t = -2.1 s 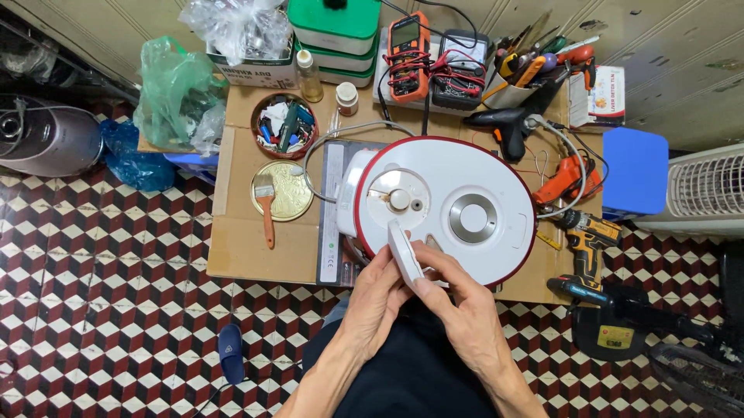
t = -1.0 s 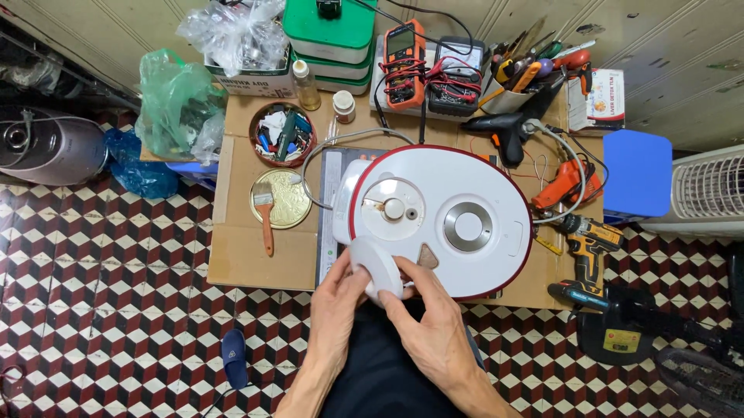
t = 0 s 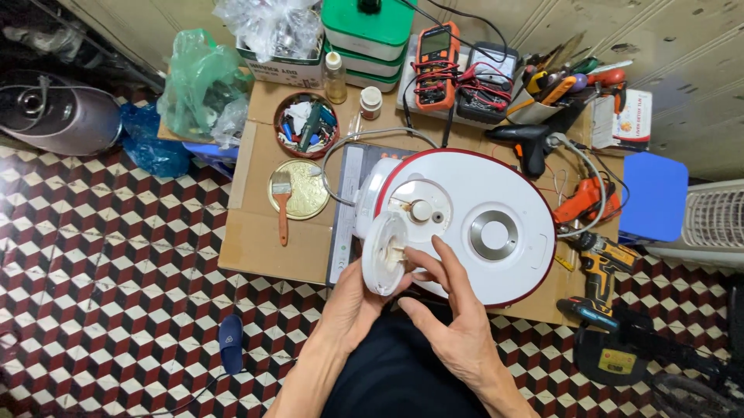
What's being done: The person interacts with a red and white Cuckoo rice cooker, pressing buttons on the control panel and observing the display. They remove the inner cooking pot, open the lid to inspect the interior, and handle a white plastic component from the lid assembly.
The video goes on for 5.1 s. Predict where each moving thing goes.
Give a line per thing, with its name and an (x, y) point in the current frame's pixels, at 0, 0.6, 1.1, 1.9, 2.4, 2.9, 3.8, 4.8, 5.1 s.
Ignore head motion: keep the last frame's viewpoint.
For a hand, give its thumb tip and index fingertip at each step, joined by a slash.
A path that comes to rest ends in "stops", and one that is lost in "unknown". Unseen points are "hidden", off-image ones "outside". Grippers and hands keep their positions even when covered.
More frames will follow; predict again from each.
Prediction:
white plastic ring cover: (385, 253) (379, 249) (385, 249) (415, 203) stops
left hand: (375, 251)/(394, 242) (383, 252)/(407, 244) (387, 250)/(410, 244) (407, 205)/(389, 184) (394, 220)/(355, 187) (399, 226)/(363, 189) (417, 241)/(379, 180) (418, 240)/(388, 193) (419, 240)/(386, 193)
right hand: (404, 306)/(437, 235) (389, 318)/(404, 263) (394, 317)/(397, 274) (415, 239)/(439, 187) (413, 245)/(430, 188) (415, 242)/(437, 189) (472, 154)/(459, 129) (445, 240)/(446, 215) (441, 246)/(449, 215)

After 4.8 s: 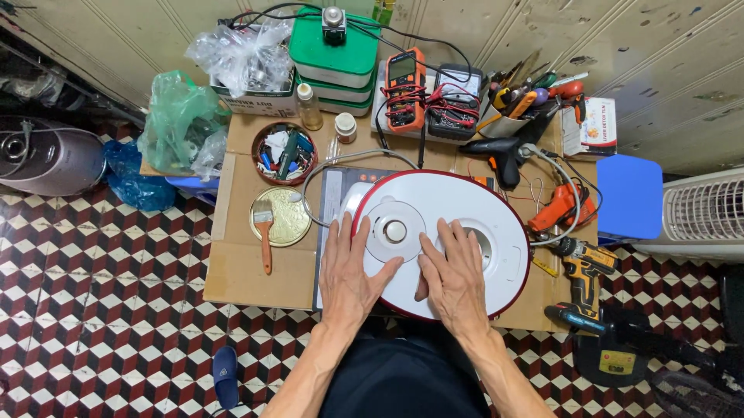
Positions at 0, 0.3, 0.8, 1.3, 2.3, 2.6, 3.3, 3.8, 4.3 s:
white plastic ring cover: (394, 232) (394, 232) (398, 229) (417, 226) stops
left hand: (398, 262)/(365, 218) (399, 262)/(363, 218) (394, 250)/(378, 226) (365, 227)/(339, 203) (402, 261)/(407, 192) (404, 259)/(398, 205) (414, 245)/(404, 208) (466, 260)/(468, 222) (487, 266)/(481, 218)
right hand: (424, 261)/(423, 236) (421, 267)/(427, 235) (491, 277)/(508, 256) (502, 270)/(527, 251) (499, 270)/(526, 249) (498, 269)/(525, 249) (513, 278)/(525, 258) (505, 276)/(516, 254) (504, 276)/(516, 255)

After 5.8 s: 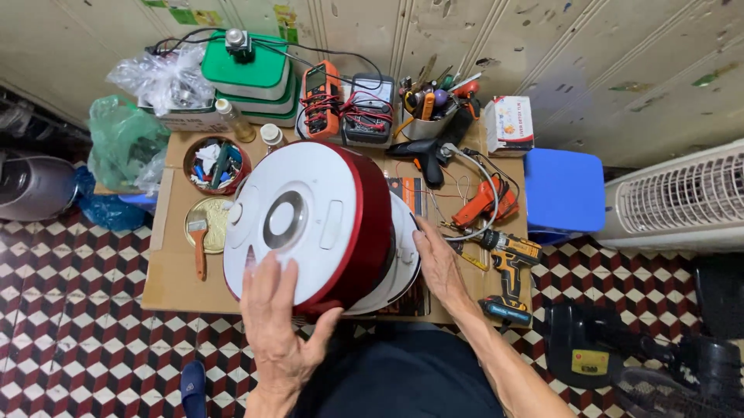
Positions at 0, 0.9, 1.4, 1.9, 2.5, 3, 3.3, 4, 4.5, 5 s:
red and white rice cooker with hinged lid: (316, 230) (273, 240) stops
dark grey inner cooking pot: hidden (321, 243) (321, 242) (395, 215) (504, 238) (549, 248) (546, 247) (530, 250) stops
left hand: (344, 308)/(296, 264) (283, 313)/(277, 308) (297, 304)/(300, 299) (328, 268)/(300, 234) (353, 256)/(329, 232) (354, 258)/(331, 233) (354, 257)/(332, 231) (320, 255)/(302, 224) (320, 249)/(307, 224) (337, 241)/(341, 213)
right hand: (418, 234)/(417, 217) (340, 195)/(342, 169) (339, 182)/(341, 176) (460, 183)/(498, 126) unknown

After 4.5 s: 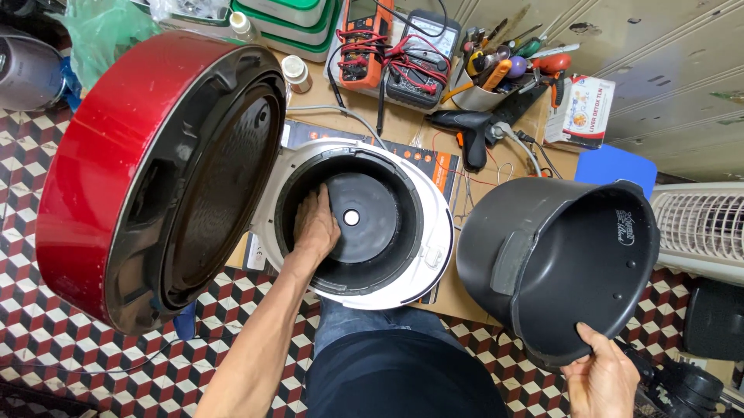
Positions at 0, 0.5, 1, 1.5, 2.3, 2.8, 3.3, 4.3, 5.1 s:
dark grey inner cooking pot: (558, 265) (559, 271) (561, 272) (560, 271) (503, 209) (549, 214) (622, 250) (492, 173) (511, 168)
left hand: (330, 214)/(320, 183) (351, 210)/(361, 180) (354, 228)/(357, 185) (359, 249)/(339, 187) (270, 282)/(300, 277) (435, 382)/(404, 265) outside/(516, 319) (256, 321)/(262, 296) (268, 315)/(306, 307)
right hand: (582, 327)/(581, 324) (585, 332)/(584, 332) (586, 335)/(587, 333) (585, 333)/(585, 329) (549, 276)/(546, 277) (560, 312)/(541, 292) outside/(531, 379) (518, 243)/(523, 242) (526, 246)/(535, 254)

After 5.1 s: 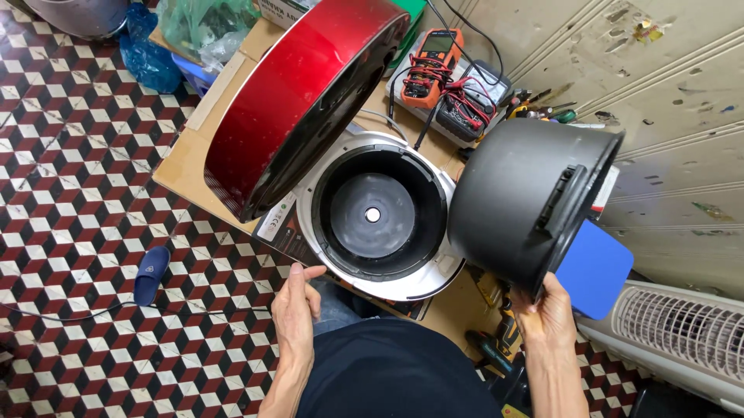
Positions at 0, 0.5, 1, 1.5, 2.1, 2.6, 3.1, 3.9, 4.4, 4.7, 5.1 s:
red and white rice cooker with hinged lid: (349, 180) (349, 180) (349, 180) (349, 180) (349, 180) (349, 180) (349, 180) (401, 195) (388, 204) stops
dark grey inner cooking pot: (532, 203) (504, 194) (413, 210) (385, 211) (378, 208) (376, 208) (376, 208) hidden hidden hidden hidden
left hand: (295, 267)/(325, 273) (308, 268)/(332, 265) (351, 237)/(333, 209) (335, 242)/(320, 225) (336, 240)/(317, 226) (312, 246)/(301, 233) (322, 261)/(289, 251) (425, 237)/(409, 178) (433, 266)/(418, 213) (432, 266)/(414, 214) (430, 261)/(409, 211)
right hand: (536, 270)/(543, 278) (523, 256)/(523, 252) (477, 229)/(468, 225) (449, 211)/(443, 202) (440, 206)/(447, 189) (440, 208)/(452, 179) (445, 228)/(462, 196) (566, 216)/(533, 195) (477, 202)/(474, 187) (481, 203)/(470, 190) (482, 204)/(464, 194)

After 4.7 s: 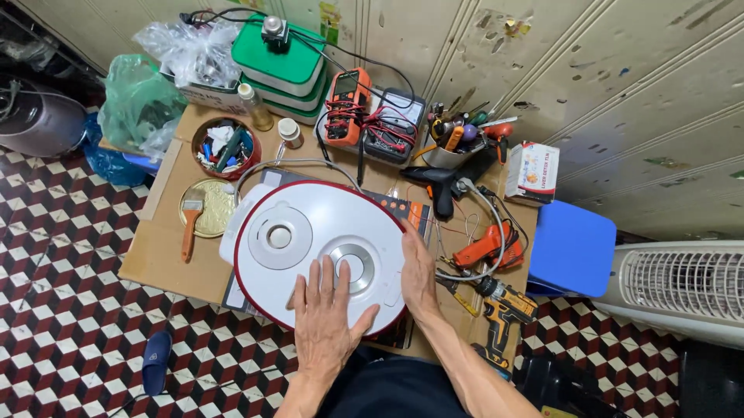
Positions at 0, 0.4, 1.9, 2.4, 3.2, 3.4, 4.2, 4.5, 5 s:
grey power cord with plug: (498, 217) (498, 217) (546, 204) (540, 227) (495, 269) (476, 273) (512, 276) stops
left hand: (375, 308)/(342, 264) (374, 304)/(337, 263) (367, 323)/(343, 285) (360, 316)/(340, 280) (426, 245)/(426, 224) (425, 240)/(425, 211) (439, 241)/(444, 221) (415, 237)/(408, 212) (394, 236)/(387, 220)
right hand: (409, 234)/(404, 221) (413, 234)/(402, 226) (541, 223)/(534, 209) (536, 257)/(529, 247) (461, 233)/(468, 230) (443, 235)/(445, 232) (435, 280)/(436, 268) (401, 323)/(396, 310) (404, 315)/(388, 307)

